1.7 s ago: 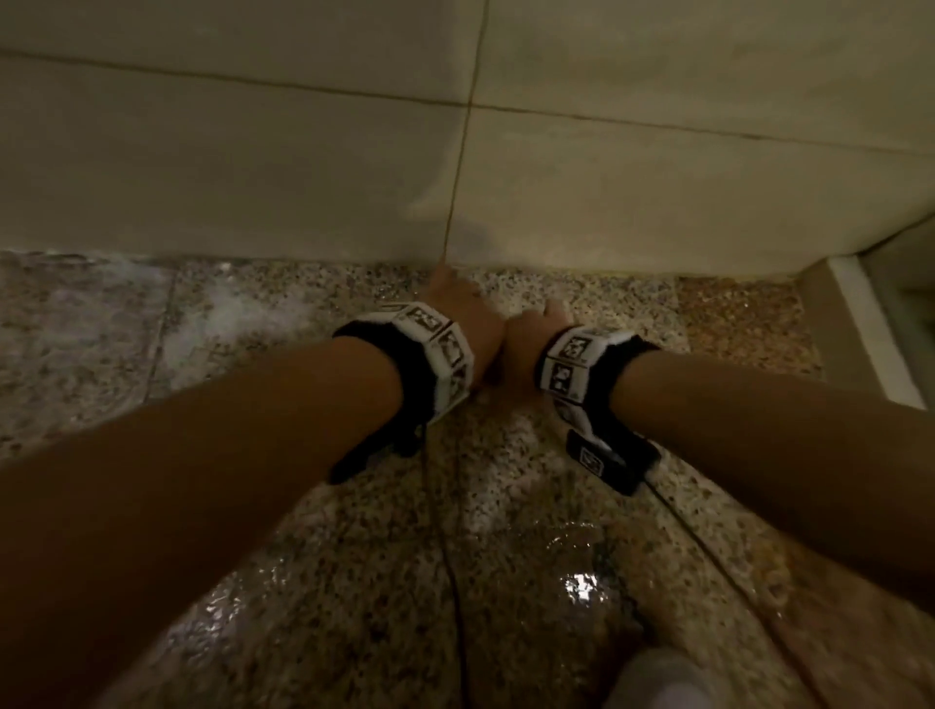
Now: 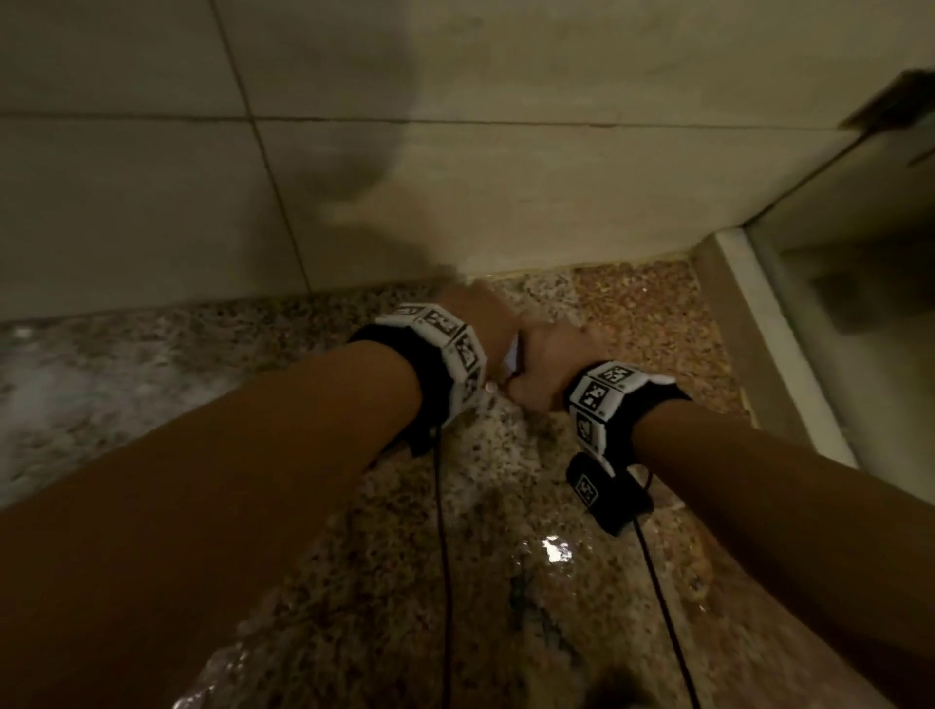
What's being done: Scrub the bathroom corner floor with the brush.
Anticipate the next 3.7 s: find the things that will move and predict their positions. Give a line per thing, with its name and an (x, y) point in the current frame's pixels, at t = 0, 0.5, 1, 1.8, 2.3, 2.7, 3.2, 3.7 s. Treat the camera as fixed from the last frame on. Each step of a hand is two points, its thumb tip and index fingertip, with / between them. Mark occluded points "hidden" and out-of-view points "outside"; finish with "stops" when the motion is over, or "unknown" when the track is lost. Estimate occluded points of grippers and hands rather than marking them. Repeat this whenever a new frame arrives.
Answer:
grey and black scrub brush: (513, 355) (397, 340) (531, 362) (561, 452) (391, 466) (558, 513) (340, 492) (426, 421)
right hand: (493, 374)/(515, 346) (370, 368)/(391, 312) (506, 380)/(547, 371) (548, 465)/(562, 456) (384, 487)/(416, 465) (543, 533)/(544, 503) (334, 524)/(365, 492) (416, 453)/(428, 407)

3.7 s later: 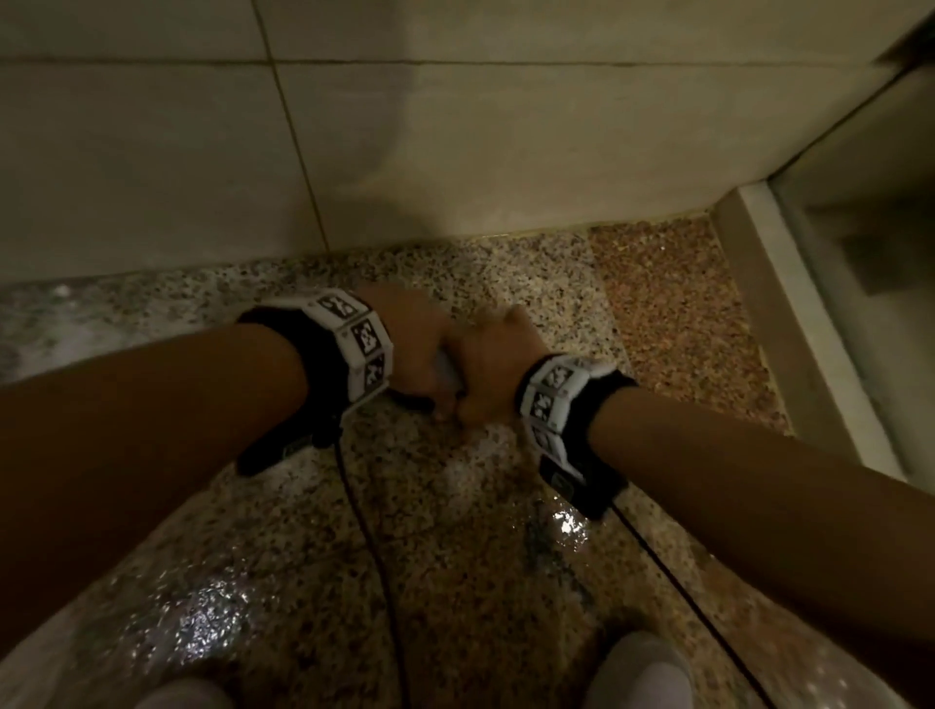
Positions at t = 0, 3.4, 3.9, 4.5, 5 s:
grey and black scrub brush: (446, 374) (468, 425) (499, 360) (505, 344) (485, 334)
left hand: (457, 401)/(432, 379) (460, 424)/(443, 393) (502, 363)/(475, 338) (518, 363)/(486, 322) (489, 323)/(466, 287)
right hand: (437, 405)/(447, 363) (452, 455)/(457, 409) (480, 374)/(506, 327) (500, 358)/(515, 314) (477, 333)/(494, 283)

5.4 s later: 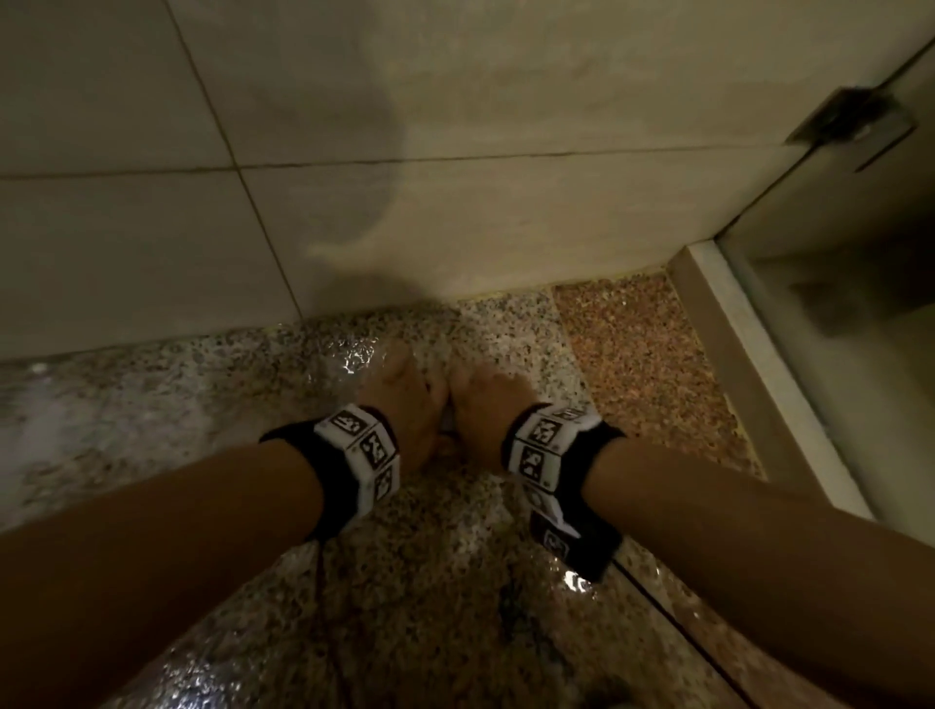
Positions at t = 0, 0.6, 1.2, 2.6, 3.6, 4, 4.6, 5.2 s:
grey and black scrub brush: (447, 417) (498, 385) (620, 309) (638, 306) (593, 328) (555, 356) (619, 386) (713, 407)
left hand: (442, 420)/(433, 370) (496, 392)/(489, 342) (550, 343)/(571, 317) (592, 325)/(618, 282) (555, 314)/(555, 291) (530, 319)/(537, 296) (538, 368)/(553, 339) (608, 411)/(647, 384)
right hand: (440, 428)/(451, 384) (491, 406)/(516, 357) (590, 312)/(647, 304) (614, 304)/(654, 312) (572, 330)/(610, 327) (537, 367)/(580, 354) (584, 387)/(633, 399) (669, 409)/(731, 424)

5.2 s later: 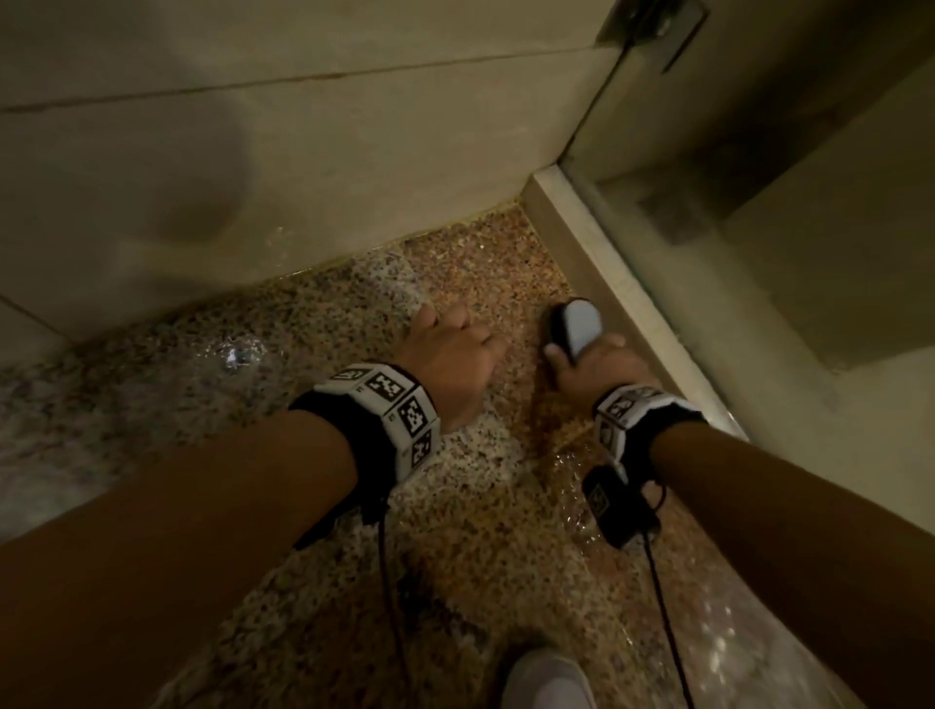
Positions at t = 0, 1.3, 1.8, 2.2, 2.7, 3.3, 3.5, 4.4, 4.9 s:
grey and black scrub brush: (581, 338) (614, 361) (539, 322) (534, 302) (527, 277) (534, 228) (508, 224) (360, 298) (349, 379)
left hand: (473, 369)/(509, 331) (521, 372)/(540, 340) (472, 328)/(485, 293) (310, 293)/(321, 235) (298, 290)/(313, 263) (375, 264)/(388, 249) (334, 269)/(345, 268) (142, 283)/(105, 322) (102, 327)/(74, 362)
right hand: (541, 349)/(601, 350) (586, 370)/(647, 373) (518, 326)/(561, 314) (249, 390)/(256, 366) (498, 281)/(563, 261) (510, 236)/(557, 233) (484, 231)/(535, 225) (317, 300)/(397, 285) (296, 364)/(359, 398)

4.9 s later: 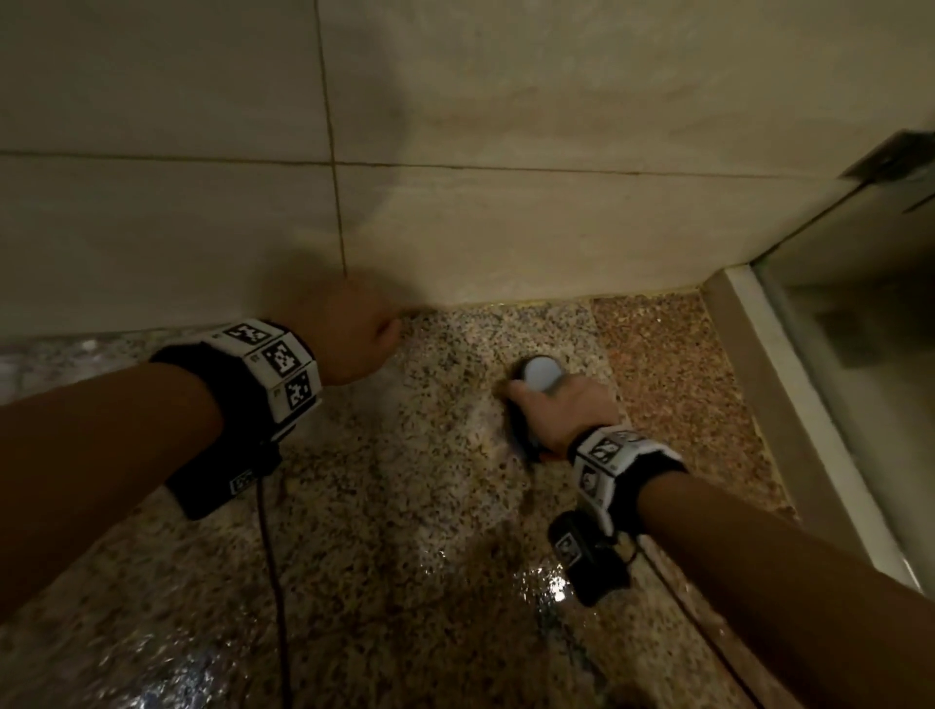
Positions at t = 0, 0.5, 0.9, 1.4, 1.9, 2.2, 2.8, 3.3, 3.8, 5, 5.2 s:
grey and black scrub brush: (539, 401) (401, 386) (679, 455) (458, 495) (560, 449) (607, 492) (323, 498) (449, 355) (134, 525) (285, 355) (386, 335)
left hand: (404, 311)/(375, 329) (391, 311)/(351, 337) (546, 385)/(511, 396) (505, 374)/(469, 383) (483, 378)/(449, 388) (512, 389)/(473, 400) (385, 310)/(347, 333) (264, 328)/(225, 369) (135, 384)/(87, 434) (161, 358)/(110, 402) (247, 318)/(211, 349)
right hand: (504, 376)/(539, 418) (368, 374)/(401, 393) (647, 425)/(691, 459) (416, 477)/(468, 485) (523, 418)/(569, 454) (570, 464)/(620, 501) (271, 487)/(336, 480) (404, 339)/(453, 359) (95, 515)/(132, 528) (230, 352)/(295, 381) (346, 327)/(400, 346)

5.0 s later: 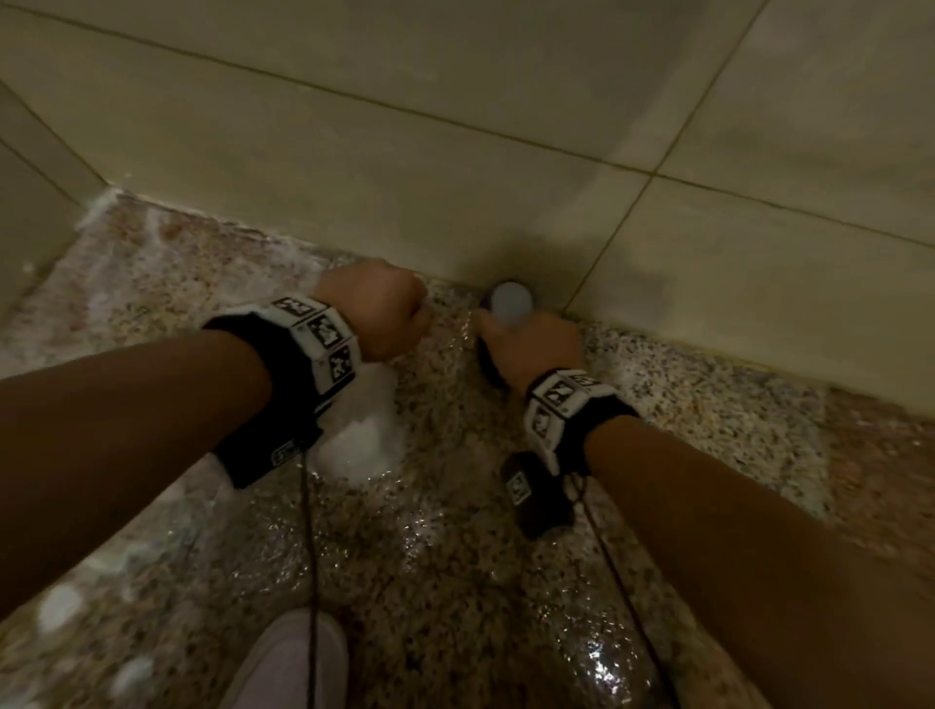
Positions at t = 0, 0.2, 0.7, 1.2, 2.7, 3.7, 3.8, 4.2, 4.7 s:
grey and black scrub brush: (508, 327) (599, 342) (461, 315) (546, 332) (806, 419) outside outside outside outside
left hand: (432, 295)/(392, 315) (504, 286)/(466, 301) (393, 290)/(357, 312) (433, 286)/(395, 305) (819, 404)/(756, 392) outside outside outside outside
right hand: (469, 309)/(506, 352) (567, 323)/(605, 358) (426, 304)/(454, 336) (513, 314)/(550, 358) (784, 383)/(795, 436) outside outside outside outside

